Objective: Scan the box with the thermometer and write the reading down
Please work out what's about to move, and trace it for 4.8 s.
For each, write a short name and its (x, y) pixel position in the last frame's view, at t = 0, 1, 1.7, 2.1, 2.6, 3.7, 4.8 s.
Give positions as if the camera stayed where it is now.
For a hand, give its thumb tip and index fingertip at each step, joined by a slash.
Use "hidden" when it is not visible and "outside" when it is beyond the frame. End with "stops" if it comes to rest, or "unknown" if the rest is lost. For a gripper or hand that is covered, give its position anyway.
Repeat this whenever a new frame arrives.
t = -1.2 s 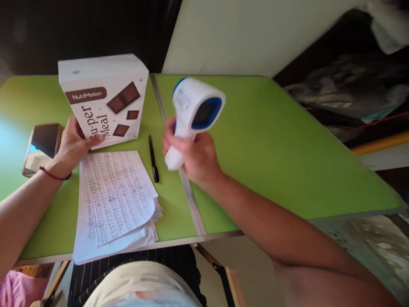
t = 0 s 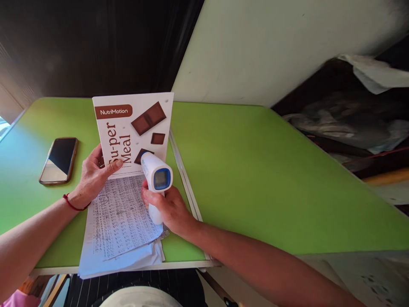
white Super Meal box: (133, 135) (133, 132) (125, 129) (121, 128) stops
white and blue infrared thermometer: (156, 182) (156, 182) (185, 153) (182, 153) (188, 158) stops
black pen: (162, 176) (162, 176) (162, 176) (162, 176) (161, 178) (178, 175) (178, 174)
right hand: (140, 191)/(147, 195) (140, 193)/(148, 197) (178, 162)/(184, 153) (176, 159)/(172, 155) (167, 169)/(164, 172) (151, 172)/(152, 174) (152, 173)/(153, 175)

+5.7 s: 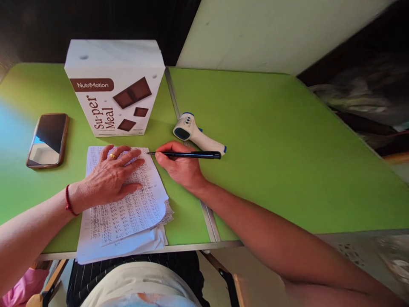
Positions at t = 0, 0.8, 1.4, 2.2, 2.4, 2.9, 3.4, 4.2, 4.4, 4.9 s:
white and blue infrared thermometer: (196, 136) (196, 136) (196, 136) (196, 136) (189, 132) (188, 133) (189, 130) (189, 124) (189, 129) (155, 150)
black pen: (185, 154) (185, 153) (186, 153) (170, 164) stops
left hand: (139, 183)/(144, 165) (138, 183)/(144, 164) (139, 183)/(144, 164) (126, 161)/(126, 160) (94, 129)/(72, 117) (106, 142)/(95, 113) (107, 139)/(95, 107) (113, 134)/(99, 111) (112, 127)/(101, 118) (112, 132)/(111, 125)
right hand: (154, 154)/(156, 156) (155, 152)/(157, 155) (156, 153)/(158, 156) (181, 142)/(165, 136) (184, 145)/(188, 131) (188, 145)/(188, 139) (186, 141)/(190, 136) (180, 134)/(184, 132) (176, 132)/(173, 138) (147, 155)/(148, 161)

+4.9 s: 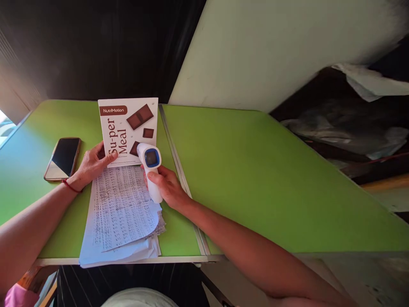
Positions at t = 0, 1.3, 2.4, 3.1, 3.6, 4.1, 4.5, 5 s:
white Super Meal box: (129, 132) (133, 136) (132, 137) (132, 137) (122, 132) stops
white and blue infrared thermometer: (151, 168) (144, 178) (144, 177) (144, 178) (178, 151) (181, 152) (183, 158) (183, 158)
black pen: (166, 182) (166, 182) (166, 182) (166, 182) (166, 182) (166, 182) (166, 182) (165, 170)
left hand: (119, 153)/(118, 147) (121, 161)/(119, 149) (121, 160)/(119, 151) (121, 162)/(118, 149) (113, 154)/(102, 136) (105, 149)/(87, 137) (129, 184)/(126, 181) (134, 196)/(138, 176)
right hand: (145, 172)/(146, 177) (138, 186)/(142, 188) (137, 184)/(140, 186) (139, 186)/(143, 186) (177, 159)/(181, 159) (178, 160)/(184, 157) (159, 173)/(164, 170) (164, 163)/(158, 155)

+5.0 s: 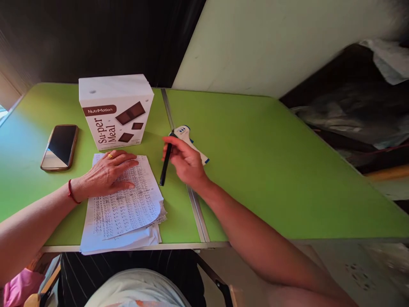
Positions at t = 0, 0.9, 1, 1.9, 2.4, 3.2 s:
black pen: (167, 159) (177, 164) stops
right hand: (165, 152)/(159, 143) (151, 162)/(154, 164) stops

